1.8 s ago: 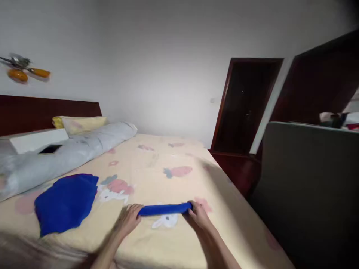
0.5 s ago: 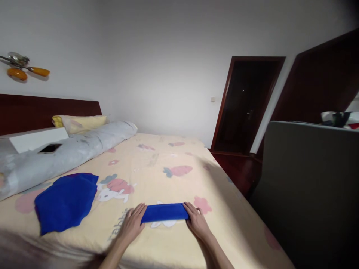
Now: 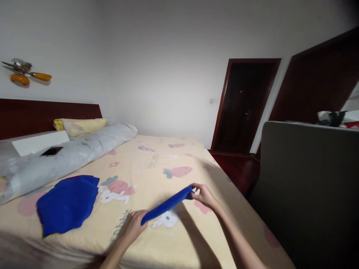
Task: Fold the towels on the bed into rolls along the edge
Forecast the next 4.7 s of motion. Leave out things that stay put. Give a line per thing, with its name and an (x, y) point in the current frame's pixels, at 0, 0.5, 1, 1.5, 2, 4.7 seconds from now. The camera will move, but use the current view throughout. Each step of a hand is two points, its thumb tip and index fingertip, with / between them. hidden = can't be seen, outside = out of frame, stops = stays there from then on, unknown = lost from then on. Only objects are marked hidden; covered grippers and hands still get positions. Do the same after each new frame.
blue towel: (168, 205) (188, 214) (213, 204) (224, 178) (235, 204) (242, 219)
blue towel: (68, 204) (68, 204) (68, 204) (68, 204) (68, 204) (160, 223)
left hand: (145, 221)/(150, 214) (175, 250)/(175, 235) (173, 246)/(173, 244) (171, 245)/(174, 244) (171, 245)/(174, 245) (149, 204)/(150, 201)
right hand: (193, 194)/(188, 190) (194, 191)/(195, 190) (214, 180)/(216, 181) (230, 158)/(226, 155) (255, 211)/(250, 207) unknown

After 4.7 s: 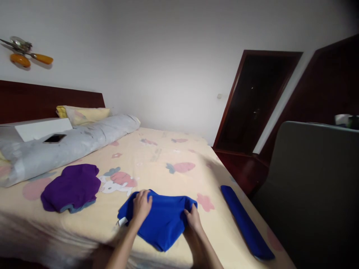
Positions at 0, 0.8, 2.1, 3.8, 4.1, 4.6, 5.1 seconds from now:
blue towel: (162, 217) (169, 213) (166, 221) (170, 209) (170, 208) (168, 211) (168, 211)
left hand: (151, 198)/(152, 195) (154, 212)/(158, 214) unknown

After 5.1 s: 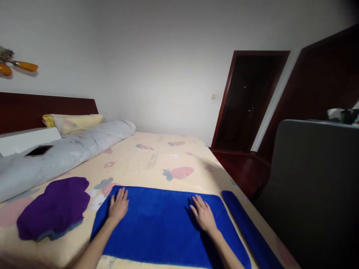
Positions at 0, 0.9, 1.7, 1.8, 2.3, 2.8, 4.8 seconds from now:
left hand: (127, 201)/(129, 192) (88, 243)/(88, 224) (99, 232)/(101, 220) (131, 227)/(135, 215) (116, 223)/(112, 212) (143, 205)/(142, 196) (170, 195)/(171, 190)
right hand: (191, 207)/(193, 198) (239, 262)/(238, 247) (235, 254)/(232, 244) (205, 241)/(205, 227) (208, 235)/(211, 220) (177, 215)/(177, 203) unknown

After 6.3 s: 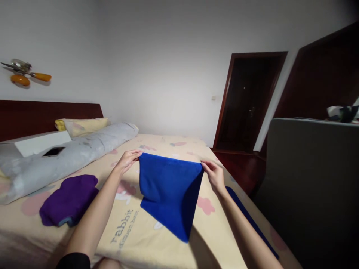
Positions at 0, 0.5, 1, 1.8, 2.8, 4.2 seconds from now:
blue towel: (170, 192) (169, 188) (168, 183) (170, 169) (170, 213) (170, 213)
left hand: (143, 154)/(143, 153) (141, 155)/(140, 150) (141, 153)/(140, 155) (148, 140)/(146, 143) (134, 240)/(135, 238) (167, 216)/(172, 205)
right hand: (201, 163)/(200, 163) (196, 159)/(197, 153) (198, 155)/(200, 157) (195, 141)/(197, 145) (202, 251)/(202, 254) (170, 219)/(166, 206)

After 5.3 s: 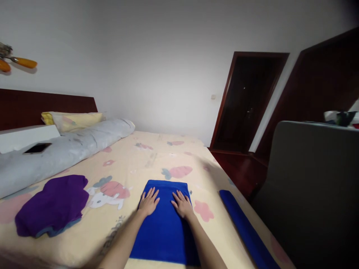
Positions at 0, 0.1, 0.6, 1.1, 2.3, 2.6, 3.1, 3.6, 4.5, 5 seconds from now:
left hand: (158, 199)/(158, 191) (155, 195)/(155, 188) (165, 197)/(165, 189) (146, 193)/(143, 186) (119, 256)/(137, 246) (122, 249)/(133, 246) (131, 225)/(134, 225) (160, 247)/(168, 228) (130, 235)/(143, 230) (127, 248)/(133, 245)
right hand: (172, 201)/(173, 193) (176, 198)/(178, 191) (169, 196)/(169, 189) (184, 196)/(189, 189) (203, 267)/(195, 254) (200, 259)/(193, 251) (198, 231)/(194, 228) (166, 249)/(162, 230) (197, 243)/(189, 236) (200, 252)/(195, 252)

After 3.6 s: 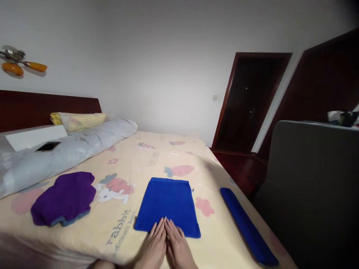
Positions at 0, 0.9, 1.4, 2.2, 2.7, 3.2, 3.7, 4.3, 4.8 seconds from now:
blue towel: (168, 207) (168, 207) (168, 217) (167, 215) (168, 215) (167, 207) (167, 205) (167, 206) (167, 214)
left hand: (163, 239)/(170, 222) (135, 227)/(147, 223) (133, 239)/(138, 236) (164, 244)/(169, 225) (136, 239)/(150, 221) (137, 215)/(140, 211) (163, 226)/(169, 209) (137, 221)/(148, 209) (135, 223)/(140, 218)
right hand: (169, 241)/(164, 224) (198, 236)/(191, 230) (200, 244)/(196, 244) (172, 244)/(168, 226) (199, 242)/(192, 224) (195, 216)/(193, 213) (172, 225)/(167, 209) (197, 225)/(187, 212) unknown

